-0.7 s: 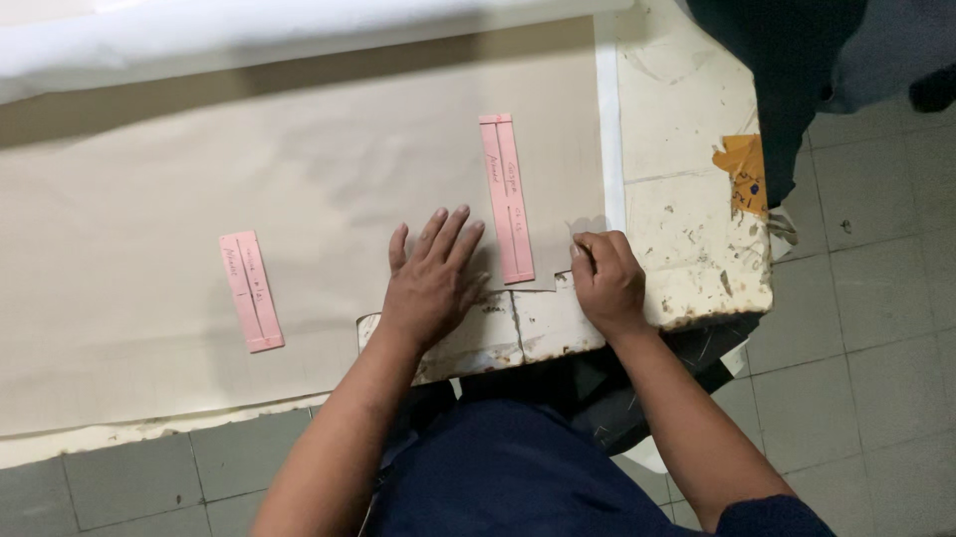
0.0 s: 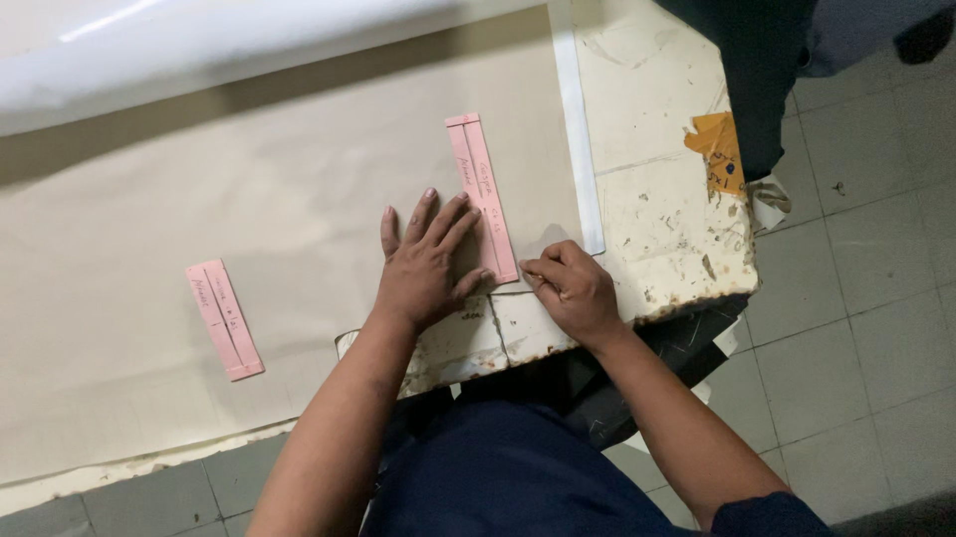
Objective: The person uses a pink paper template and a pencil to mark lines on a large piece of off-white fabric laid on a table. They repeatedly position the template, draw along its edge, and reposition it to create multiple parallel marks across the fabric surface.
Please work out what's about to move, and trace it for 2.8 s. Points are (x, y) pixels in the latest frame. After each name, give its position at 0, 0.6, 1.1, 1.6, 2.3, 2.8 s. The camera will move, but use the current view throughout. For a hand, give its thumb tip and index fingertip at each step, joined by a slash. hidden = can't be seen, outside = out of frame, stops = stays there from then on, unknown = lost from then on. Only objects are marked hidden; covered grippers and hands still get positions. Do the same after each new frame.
thin yellowish pencil: (542, 280) (536, 285) (535, 285) (581, 254) (550, 280) (529, 289)
right hand: (528, 276)/(526, 265) (515, 286)/(521, 263) (516, 286)/(520, 265) (572, 249)/(554, 247) (533, 280)/(530, 279) (513, 293)/(510, 285)

